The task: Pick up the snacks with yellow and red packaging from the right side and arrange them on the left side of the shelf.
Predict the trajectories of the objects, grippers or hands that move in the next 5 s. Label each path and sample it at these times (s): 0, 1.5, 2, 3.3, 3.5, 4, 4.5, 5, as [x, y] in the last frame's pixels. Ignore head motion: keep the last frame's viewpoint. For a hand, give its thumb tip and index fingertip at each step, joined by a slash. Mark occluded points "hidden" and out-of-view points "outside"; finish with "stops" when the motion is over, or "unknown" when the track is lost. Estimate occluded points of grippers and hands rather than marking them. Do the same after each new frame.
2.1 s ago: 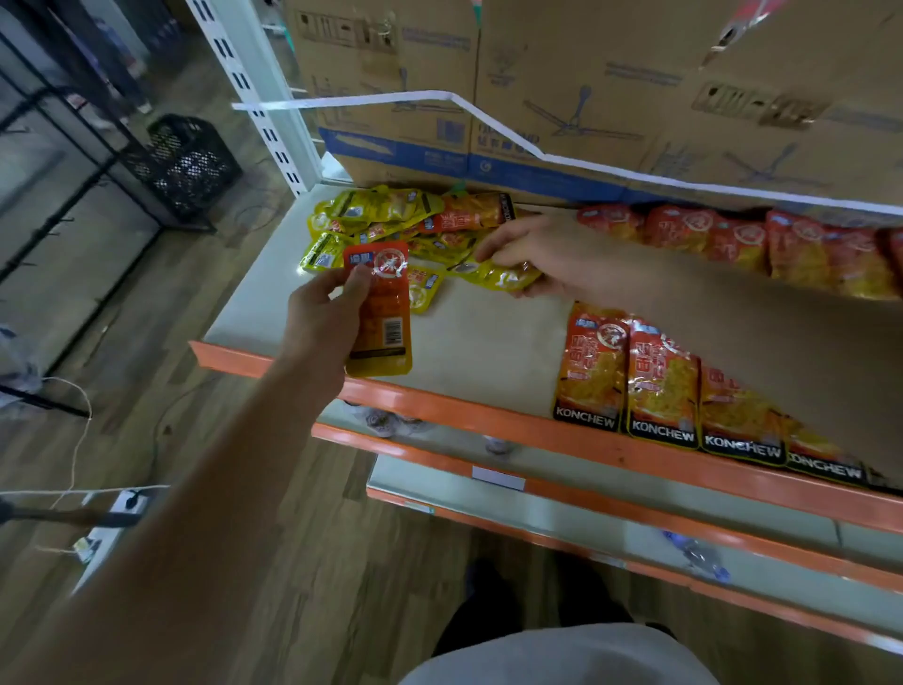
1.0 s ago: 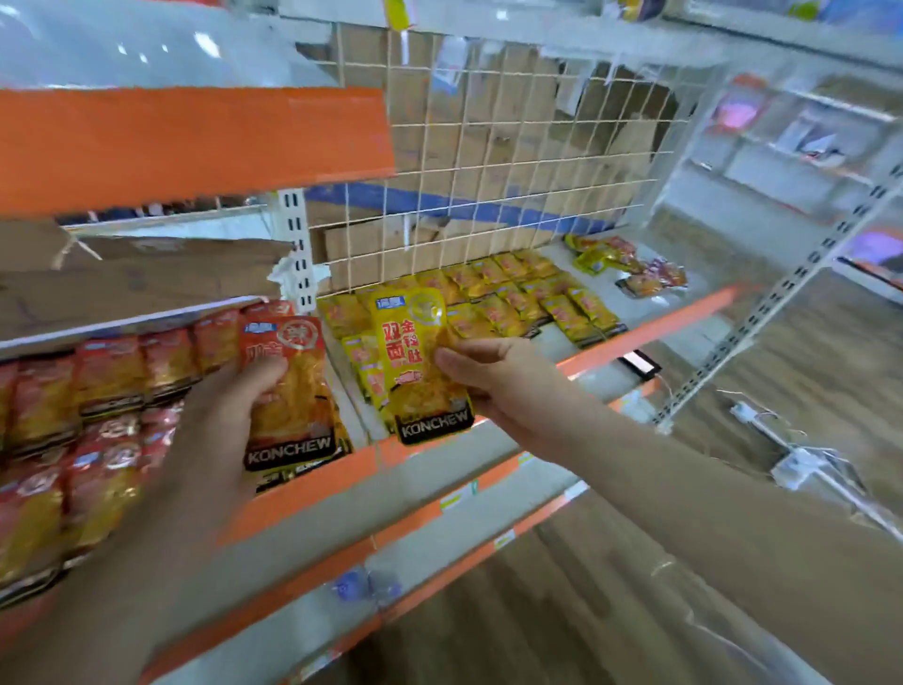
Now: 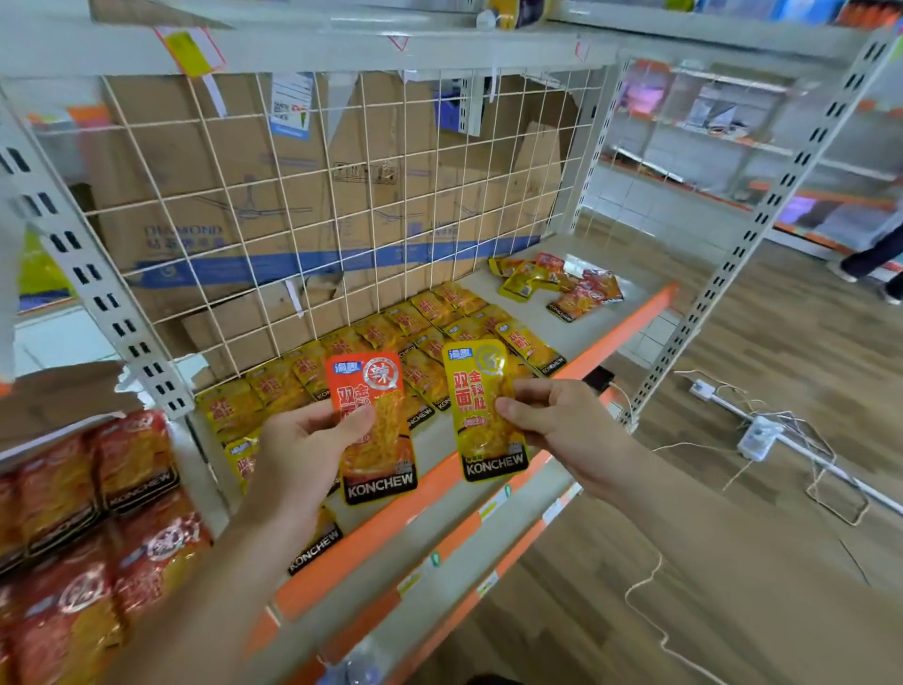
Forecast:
red KONCHEW snack packet: [372, 425] [457, 401] [460, 403] [424, 394] [377, 439] outside outside outside
yellow KONCHEW snack packet: [484, 408] [498, 363] [499, 366] [540, 326] [540, 326] hidden hidden hidden
left hand: [370, 409]/[378, 403] [451, 390]/[453, 381] [455, 393]/[455, 382] [419, 389]/[415, 376] [366, 432]/[361, 423] outside outside unknown
right hand: [497, 406]/[490, 406] [485, 370]/[476, 359] [472, 382]/[446, 350] [469, 346]/[430, 313] [428, 384]/[378, 349] [236, 647]/[153, 585] outside outside

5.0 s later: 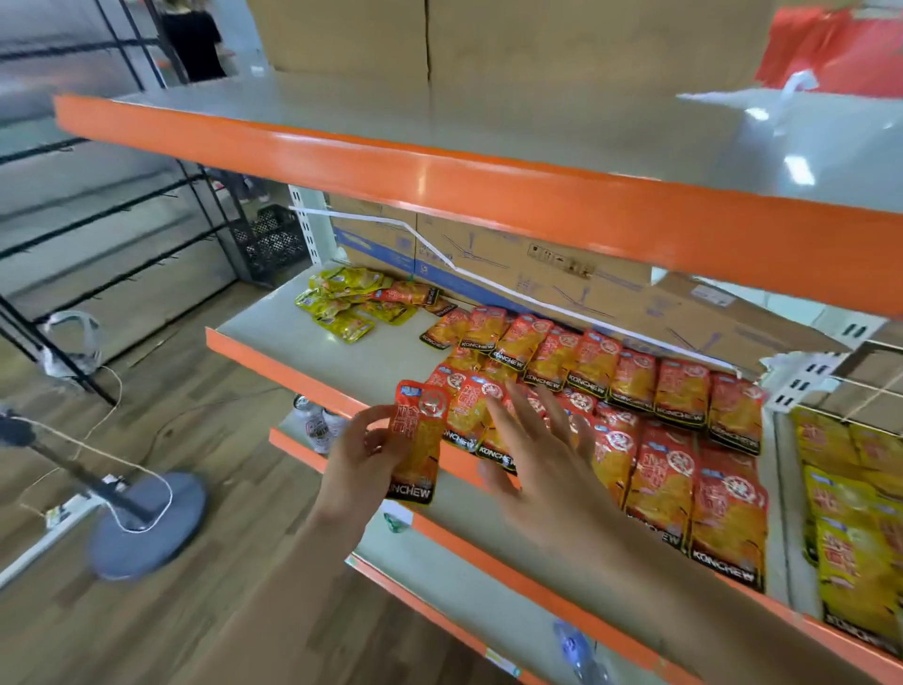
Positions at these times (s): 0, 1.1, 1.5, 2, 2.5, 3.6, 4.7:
red KONCHEW snack packet: [415, 441] [431, 354] [435, 350] [442, 353] [439, 349] [441, 340] [424, 351]
left hand: [400, 445]/[403, 416] [416, 357]/[431, 343] [427, 353]/[433, 331] [447, 351]/[458, 329] [436, 346]/[448, 328] [437, 358]/[448, 335] [372, 328]/[375, 302]
right hand: [483, 454]/[486, 390] [434, 368]/[450, 355] [436, 354]/[448, 353] [460, 366]/[465, 342] [452, 360]/[461, 344] [438, 373]/[463, 356] [411, 331]/[434, 295]

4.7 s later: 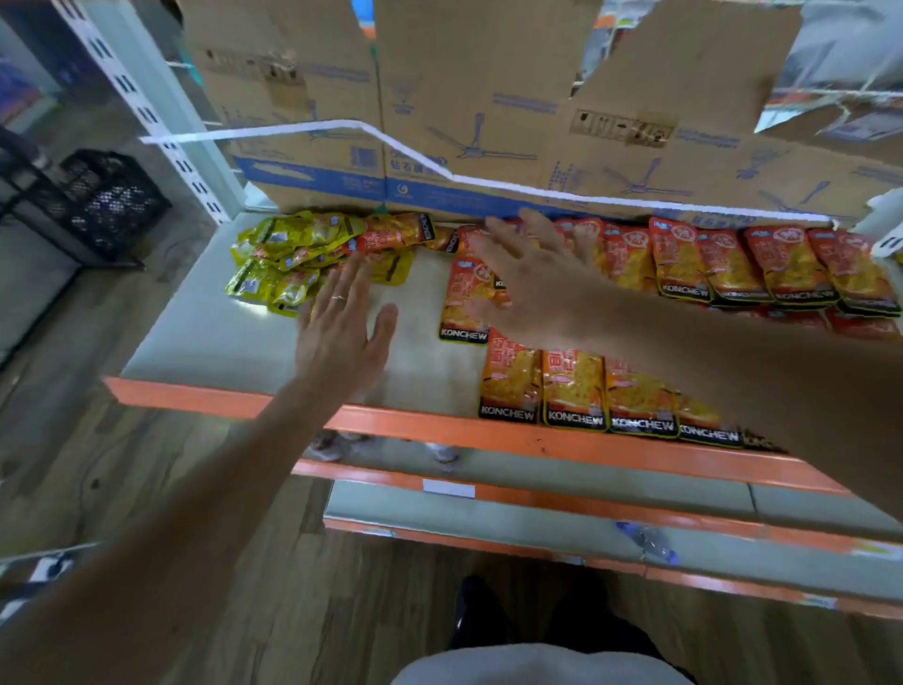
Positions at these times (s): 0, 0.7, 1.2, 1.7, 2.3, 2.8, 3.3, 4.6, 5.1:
yellow KONCHEW snack packet: [327, 233] [327, 233] [327, 233] [327, 263] [309, 260] [381, 295] [551, 312] outside outside
red KONCHEW snack packet: [391, 233] [391, 233] [391, 233] [403, 262] [415, 216] [518, 272] [646, 299] outside outside
left hand: [389, 303]/[366, 261] [315, 287]/[296, 241] [319, 272]/[317, 253] [298, 259]/[306, 265] [297, 260]/[272, 253] [384, 272]/[382, 264] [566, 276]/[567, 299] outside outside
right hand: [469, 295]/[472, 227] [341, 295]/[354, 261] [383, 301]/[376, 267] [386, 273]/[397, 256] [388, 217]/[379, 199] [510, 286]/[501, 276] [691, 297]/[677, 306] outside outside

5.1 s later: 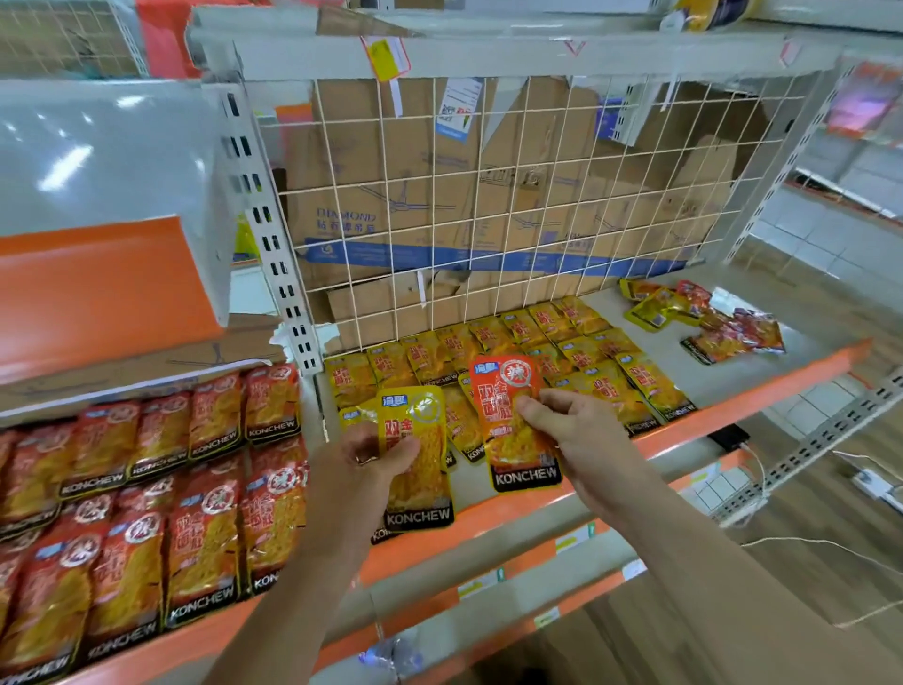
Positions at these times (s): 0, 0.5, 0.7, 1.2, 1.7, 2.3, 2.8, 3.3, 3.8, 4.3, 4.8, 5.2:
yellow KONCHEW snack packet: [415, 458] [443, 456] [444, 460] [437, 457] [430, 453] [431, 452] [434, 452] [429, 474] [429, 474] [429, 474] hidden hidden
red KONCHEW snack packet: [515, 421] [522, 422] [518, 428] [497, 481] [483, 492] [486, 487] [480, 470] [382, 466] [38, 674] outside outside outside
left hand: [415, 439]/[409, 451] [442, 444]/[409, 417] [443, 441]/[404, 424] [436, 449]/[415, 429] [436, 451]/[421, 426] [436, 453]/[422, 423] [430, 447]/[415, 420] [324, 521]/[284, 478] outside outside outside outside
right hand: [513, 404]/[506, 409] [522, 414]/[514, 420] [522, 421]/[505, 425] [482, 440]/[497, 465] [469, 443]/[447, 432] [472, 441]/[452, 423] [471, 429]/[472, 449] [392, 452]/[378, 459] [52, 671]/[69, 662] outside outside outside

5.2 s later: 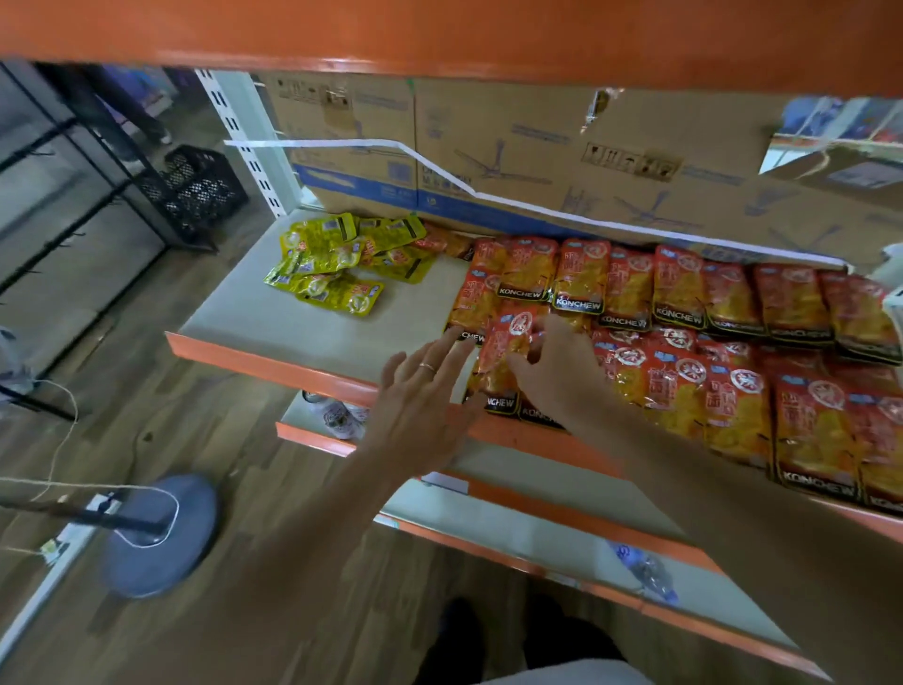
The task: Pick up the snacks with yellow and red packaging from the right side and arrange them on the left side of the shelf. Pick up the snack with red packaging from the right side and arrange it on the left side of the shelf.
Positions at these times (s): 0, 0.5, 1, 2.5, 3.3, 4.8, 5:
left hand: [479, 390]/[467, 345] [497, 387]/[506, 344] [485, 388]/[499, 362] [497, 374]/[483, 351] [804, 437]/[785, 357] outside outside
right hand: [508, 349]/[528, 324] [558, 389]/[561, 364] [556, 399]/[553, 367] [544, 391]/[553, 359] outside unknown

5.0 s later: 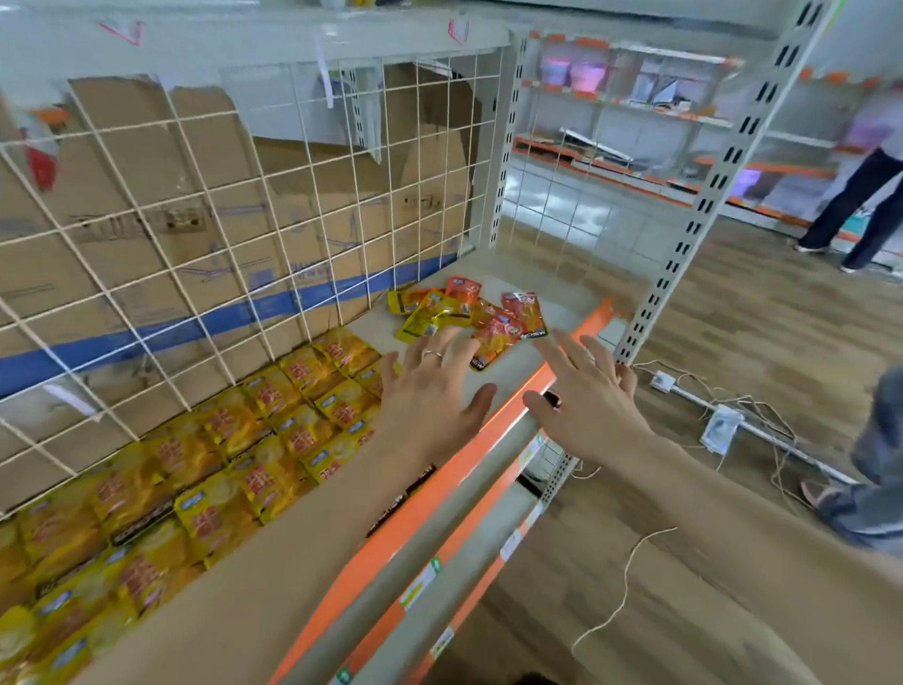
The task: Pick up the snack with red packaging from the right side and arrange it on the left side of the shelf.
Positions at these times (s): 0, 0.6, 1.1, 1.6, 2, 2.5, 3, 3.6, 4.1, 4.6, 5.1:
red KONCHEW snack packet: [492, 339] [492, 339] [484, 340] [436, 284] [368, 277] [196, 223] hidden hidden hidden hidden hidden
red KONCHEW snack packet: [525, 314] [525, 314] [525, 315] [505, 266] [444, 270] [351, 219] [103, 167] hidden hidden hidden hidden
left hand: [489, 384]/[471, 341] [500, 333]/[479, 338] [494, 324]/[479, 322] [443, 270]/[438, 261] [369, 263]/[368, 249] [183, 197]/[172, 176] unknown
right hand: [525, 388]/[535, 337] [528, 317]/[532, 303] [531, 311]/[534, 315] [510, 262]/[506, 270] [441, 259]/[435, 275] [343, 206]/[332, 209] unknown

